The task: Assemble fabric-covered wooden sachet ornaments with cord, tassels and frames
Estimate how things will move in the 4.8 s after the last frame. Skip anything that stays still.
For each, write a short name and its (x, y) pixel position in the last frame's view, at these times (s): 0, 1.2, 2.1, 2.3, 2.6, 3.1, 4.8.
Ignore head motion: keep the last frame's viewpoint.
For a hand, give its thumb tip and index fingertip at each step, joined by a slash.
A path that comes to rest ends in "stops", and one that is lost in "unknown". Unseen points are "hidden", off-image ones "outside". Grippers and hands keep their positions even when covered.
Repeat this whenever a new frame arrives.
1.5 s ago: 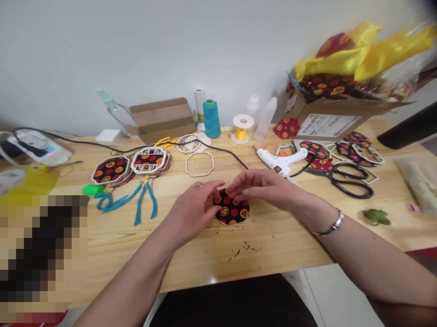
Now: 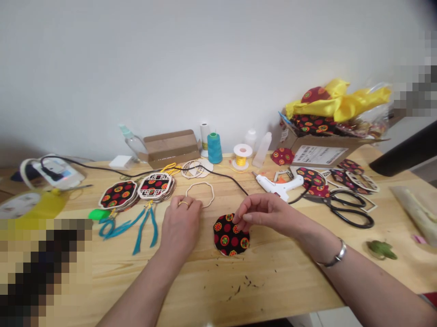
thin wooden outline frame: (200, 195) (231, 217) (233, 233) (233, 233) (233, 233) (233, 233) (229, 219)
left hand: (197, 209)/(202, 207) (216, 211)/(215, 208) (219, 221)/(220, 226) (218, 222)/(219, 226) (219, 222)/(219, 226) (218, 222)/(219, 225) (220, 212)/(218, 224)
right hand: (244, 217)/(239, 219) (238, 208)/(245, 212) (242, 217)/(245, 222) stops

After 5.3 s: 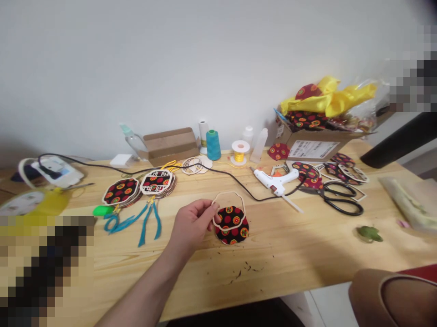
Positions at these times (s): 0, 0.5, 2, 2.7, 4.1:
thin wooden outline frame: (228, 211) (226, 207) (228, 212) (224, 202) (219, 195)
white hot glue gun: (274, 182) (274, 182) (268, 174) (301, 160) (270, 186)
left hand: (221, 204)/(220, 214) (217, 201)/(216, 211) (218, 201)/(219, 207) (215, 198)/(215, 200) (208, 195)/(210, 196)

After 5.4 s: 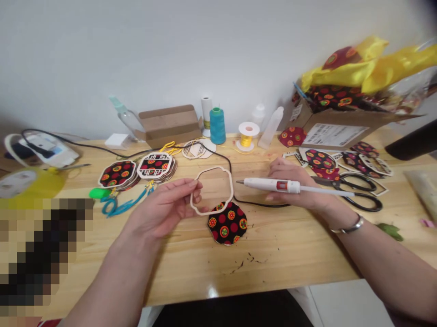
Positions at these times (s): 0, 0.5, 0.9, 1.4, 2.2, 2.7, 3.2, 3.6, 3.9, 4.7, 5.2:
black patterned fabric piece: (227, 223) (229, 222) (232, 213) (237, 208) (242, 207) stops
thin wooden outline frame: (212, 191) (232, 284) (232, 273) (227, 264) (222, 260) (223, 261) (238, 250) (241, 244) (242, 243) (260, 248) (257, 249)
white hot glue gun: (273, 185) (289, 167) (305, 152) (266, 192) (272, 180) (281, 176) (289, 167) (294, 165) (311, 157) (284, 174) (280, 178)
left hand: (200, 186)/(202, 189) (221, 265)/(220, 279) (224, 242)/(232, 245) (229, 234)/(237, 242) (227, 230)/(241, 236) (226, 232)/(237, 240) (232, 224)/(242, 231) (234, 218)/(244, 221) (232, 218)/(244, 220) (241, 228)/(254, 220) (238, 229)/(252, 219)
right hand: (265, 199)/(271, 193) (277, 177)/(288, 173) (296, 153)/(303, 148) (264, 189)/(261, 189) (266, 193)/(267, 185) (272, 188)/(284, 182) (281, 173)/(289, 167) (284, 172)/(293, 166) (299, 165)/(315, 163) (278, 176)/(285, 172) (273, 185)/(275, 174)

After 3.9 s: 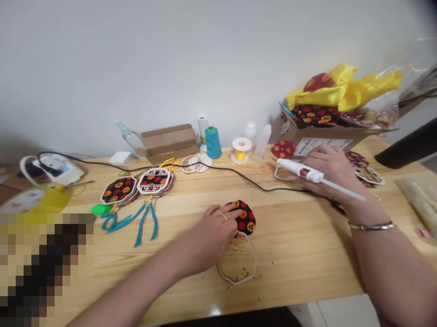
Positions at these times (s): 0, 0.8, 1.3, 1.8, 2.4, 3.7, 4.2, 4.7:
thin wooden outline frame: (237, 258) (254, 262) (252, 263) (250, 260) (254, 254) (258, 277) stops
white hot glue gun: (300, 170) (276, 187) (273, 190) (267, 196) (269, 192) (264, 207) stops
left hand: (227, 232)/(240, 234) (237, 242)/(249, 234) (233, 243)/(247, 232) (237, 238)/(248, 228) (237, 234)/(246, 228) (247, 252)/(251, 242) (248, 252)/(250, 241) (245, 248)/(250, 243)
right hand: (289, 178)/(305, 176) (271, 189)/(277, 185) (267, 198)/(268, 187) (263, 208)/(262, 194) (264, 203)/(266, 193) (258, 219)/(269, 212) stops

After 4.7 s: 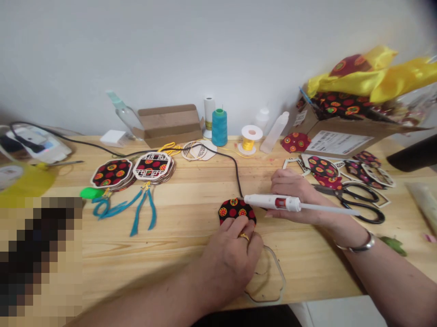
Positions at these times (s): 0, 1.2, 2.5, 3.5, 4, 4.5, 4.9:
thin wooden outline frame: (264, 274) (264, 277) (263, 276) (246, 282) (242, 270) stops
white hot glue gun: (272, 203) (263, 210) (285, 196) (293, 210) (294, 209) (294, 209) (291, 200)
left hand: (251, 244)/(255, 239) (250, 249)/(255, 239) (243, 249)/(253, 240) (225, 253)/(237, 237) (223, 244)/(233, 231) stops
right hand: (267, 215)/(279, 206) (256, 225)/(268, 213) (277, 212)/(290, 204) (288, 226)/(306, 217) (289, 225)/(306, 217) (289, 226)/(307, 217) (284, 215)/(303, 210)

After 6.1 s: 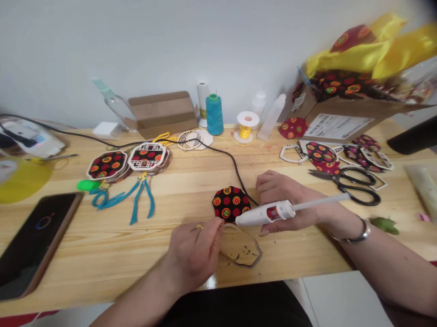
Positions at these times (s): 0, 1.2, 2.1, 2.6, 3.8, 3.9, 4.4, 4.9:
thin wooden outline frame: (239, 245) (239, 244) (240, 249) (238, 249) (237, 261) (237, 260) (238, 259) (229, 231)
white hot glue gun: (266, 214) (271, 211) (277, 193) (291, 170) (254, 215) (255, 215) (256, 216) (311, 154)
left hand: (220, 230)/(224, 224) (220, 228)/(223, 221) (219, 231)/(223, 225) (215, 235)/(221, 227) (217, 237)/(229, 226) (216, 238)/(229, 226) (216, 238)/(228, 228) (209, 218)/(216, 214)
right hand: (262, 236)/(277, 218) (266, 230)/(283, 213) (270, 212)/(287, 202) (282, 184)/(292, 178) (250, 234)/(258, 212) (250, 234)/(258, 213) (252, 237)/(262, 216) (298, 167)/(297, 165)

